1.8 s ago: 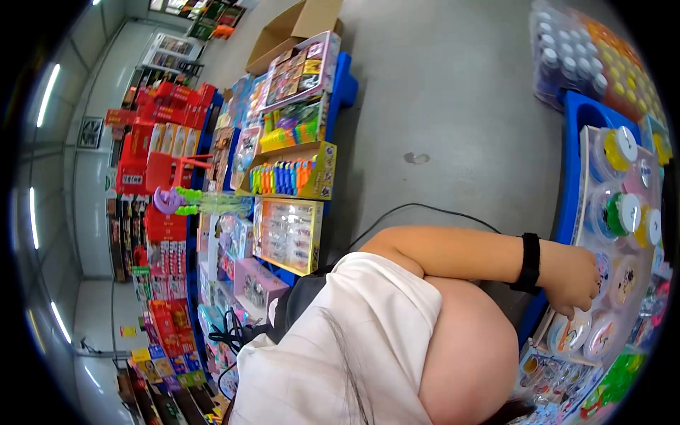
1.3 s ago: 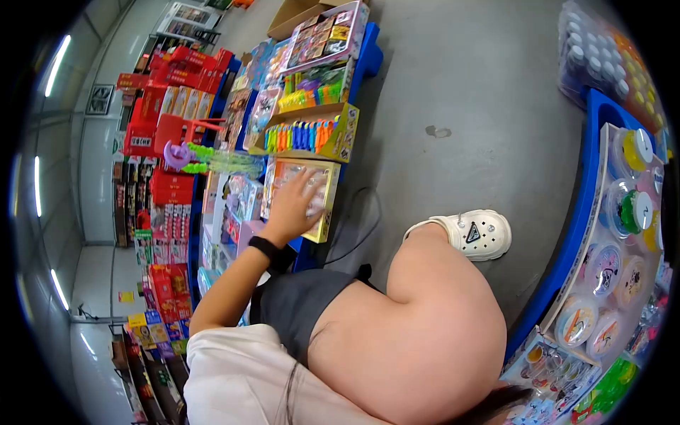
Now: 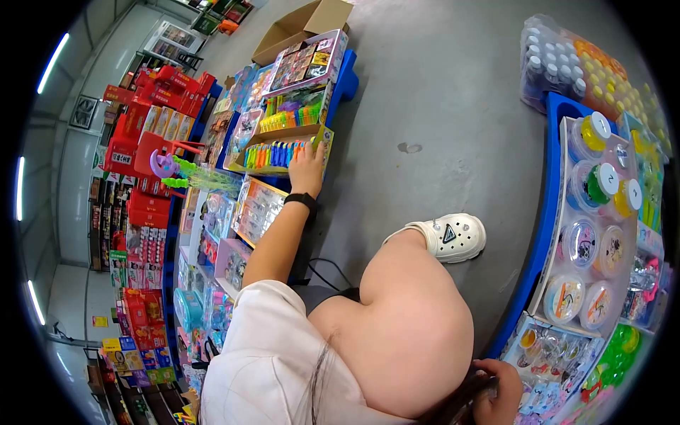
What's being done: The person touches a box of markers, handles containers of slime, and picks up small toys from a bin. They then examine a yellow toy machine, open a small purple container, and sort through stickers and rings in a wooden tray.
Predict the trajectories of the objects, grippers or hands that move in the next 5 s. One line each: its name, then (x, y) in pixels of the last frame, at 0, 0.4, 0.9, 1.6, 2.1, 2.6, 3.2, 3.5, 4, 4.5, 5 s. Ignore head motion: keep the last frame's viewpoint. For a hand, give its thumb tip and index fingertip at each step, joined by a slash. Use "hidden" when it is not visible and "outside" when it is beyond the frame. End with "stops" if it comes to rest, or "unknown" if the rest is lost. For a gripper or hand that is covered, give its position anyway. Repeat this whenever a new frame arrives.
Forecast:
blue slime tub with orange checkered label: (564, 299) (564, 299) (564, 299) (564, 299) (564, 299) (564, 299) (560, 304) (566, 308) (581, 315) (576, 314) (567, 307)
left hand: (319, 162)/(320, 142) (306, 178)/(312, 158) (339, 126)/(333, 108) (324, 136)/(318, 122) (363, 131)/(359, 114) (567, 263)/(599, 261) (549, 283)/(574, 321) (555, 294)/(584, 327) (566, 321)/(606, 333) (566, 331)/(604, 319) (548, 317)/(588, 323)
right hand: (484, 384)/(481, 362) (480, 391)/(479, 369) (482, 379)/(487, 367) (487, 383)/(489, 372) (507, 379)/(508, 372) (515, 359)/(545, 364) (539, 303)/(578, 324) (544, 305)/(580, 332) (555, 303)/(587, 329) (548, 304)/(580, 326) (543, 307)/(577, 323)

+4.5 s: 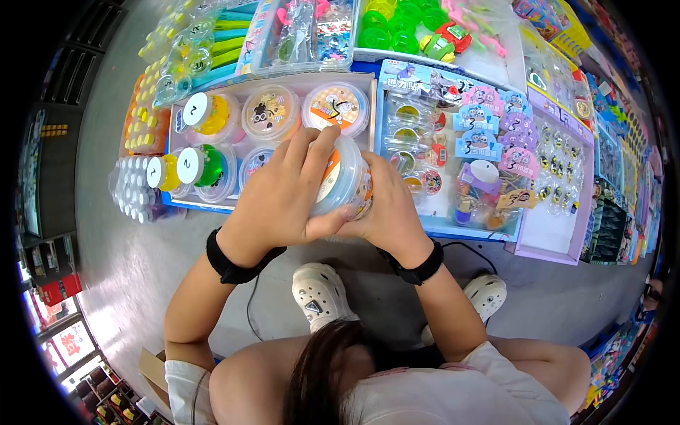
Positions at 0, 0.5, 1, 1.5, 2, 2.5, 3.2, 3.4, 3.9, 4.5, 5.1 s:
blue slime tub with orange checkered label: (337, 178) (338, 186) (337, 183) (342, 187) (344, 191) (343, 171) (333, 193) (334, 190) (331, 184) (326, 185) (323, 185)
left hand: (348, 213)/(329, 129) (349, 222)/(347, 147) (349, 218)/(346, 151) (359, 217)/(347, 139) (358, 238)/(365, 146) (349, 211)/(353, 165) (322, 223)/(364, 158) (319, 223)/(357, 151) (309, 215)/(331, 144) (271, 216)/(258, 146) (230, 164)/(233, 135)
right hand: (335, 223)/(358, 154) (347, 217)/(358, 154) (349, 219)/(360, 153) (331, 218)/(354, 150) (334, 220)/(364, 147) (332, 223)/(360, 142) (354, 220)/(366, 159) (350, 222)/(359, 158) (337, 217)/(359, 158) (332, 219)/(344, 151) (325, 221)/(339, 152)

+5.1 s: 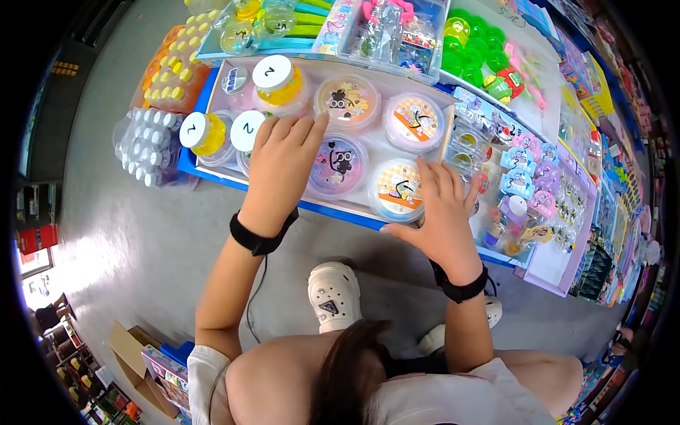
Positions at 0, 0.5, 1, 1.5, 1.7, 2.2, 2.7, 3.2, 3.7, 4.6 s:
blue slime tub with orange checkered label: (398, 190) (412, 193) (399, 189) stops
left hand: (308, 144)/(322, 114) (306, 137)/(310, 127) (335, 210)/(345, 194) (334, 209)/(360, 190) (337, 211)/(358, 192) (340, 202)/(326, 145) (342, 193)/(332, 154) (339, 202)/(332, 158) (348, 129)/(341, 86) (352, 131)/(356, 75)
right hand: (390, 225)/(423, 163) (330, 202)/(366, 146) (405, 213)/(409, 175) (382, 206)/(387, 164) (382, 205)/(388, 163) (386, 216)/(404, 160) (390, 220)/(414, 164) (387, 218)/(414, 168) (411, 149)/(438, 109) (394, 144)/(433, 115)

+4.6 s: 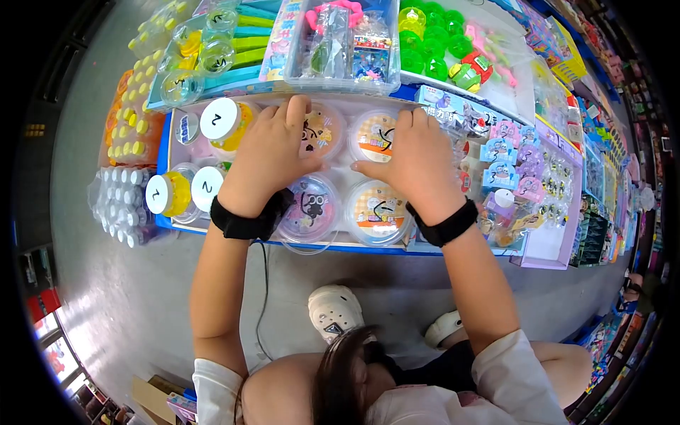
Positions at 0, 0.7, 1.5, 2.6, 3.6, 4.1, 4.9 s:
orange slime tub with black cartoon label: (316, 132) (314, 130) (314, 133) (314, 134) (284, 146) stops
green jar with white lid: (212, 188) (212, 188) (212, 188) (212, 188) (214, 194) (172, 240) (134, 242)
left hand: (317, 162)/(308, 101) (322, 152)/(298, 100) (329, 157)/(307, 104) (321, 160)/(314, 115) (241, 209)/(190, 173) (180, 257)/(156, 230) (160, 261)/(116, 231)
right hand: (363, 166)/(400, 127) (371, 167)/(398, 116) (373, 167)/(399, 114) (372, 166)/(400, 114) (538, 141)/(528, 133) (600, 159)/(589, 112) (221, 154)/(215, 102)

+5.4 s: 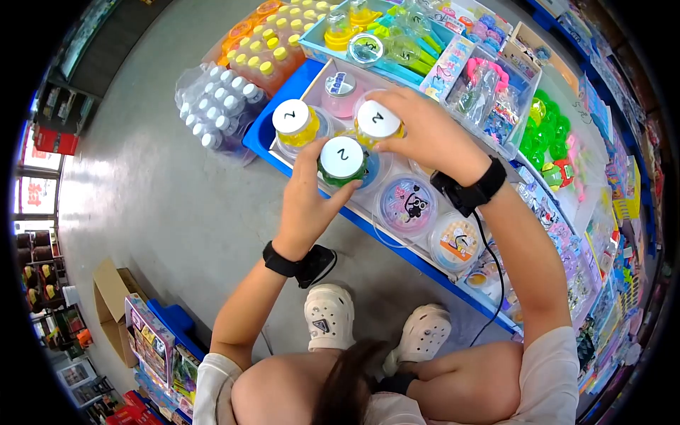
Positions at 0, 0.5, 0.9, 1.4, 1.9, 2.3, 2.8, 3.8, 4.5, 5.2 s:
yellow jar with white lid: (378, 122) (387, 102) stops
left hand: (356, 186)/(327, 143) (360, 187)/(328, 140) (358, 191)/(328, 144) (300, 141)/(279, 108) (305, 145)/(282, 112) (311, 85)/(313, 68) (342, 96)/(347, 75) (327, 97)/(337, 74) (210, 91)/(194, 98) (148, 246)/(133, 249)
right hand: (378, 143)/(373, 103) (389, 118)/(389, 75) (385, 122)/(392, 77) (352, 180)/(351, 134) (350, 179)/(355, 133) (384, 192)/(387, 138) (460, 218)/(453, 179) (466, 216)/(456, 191) (521, 324)/(550, 312) (595, 321)/(591, 292)

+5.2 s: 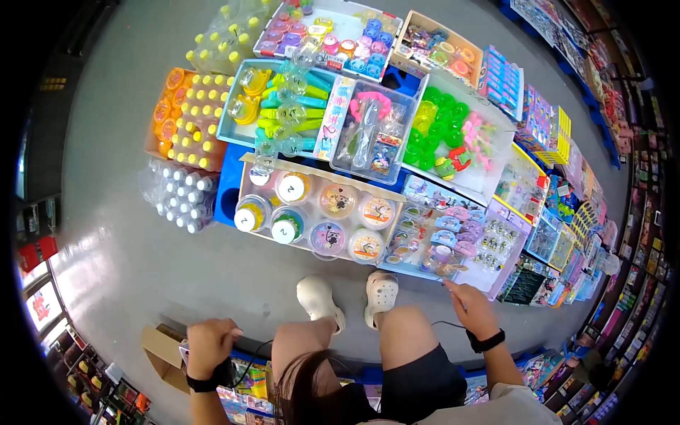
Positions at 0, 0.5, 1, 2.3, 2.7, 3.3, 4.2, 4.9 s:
pale blue spoon in clear wrapper: (365, 133) (365, 133) (365, 133) (381, 118) (371, 107) (371, 107) (371, 107) hidden
yellow spoon in clear wrapper: hidden hidden hidden hidden (388, 145) (401, 139) (392, 138) (391, 133)
left hand: (238, 331)/(234, 334) (265, 416)/(253, 413) (236, 391)/(231, 353) (230, 395)/(242, 388) (241, 391)/(225, 354) (240, 397)/(222, 354) (238, 392)/(240, 375) (249, 382)/(231, 336)
right hand: (456, 298)/(446, 281) (471, 361)/(469, 352) (408, 346)/(415, 336) (380, 142)/(382, 146) (386, 140)/(383, 146) (399, 136)/(398, 140) (391, 136)/(399, 136) (383, 129)/(383, 134)

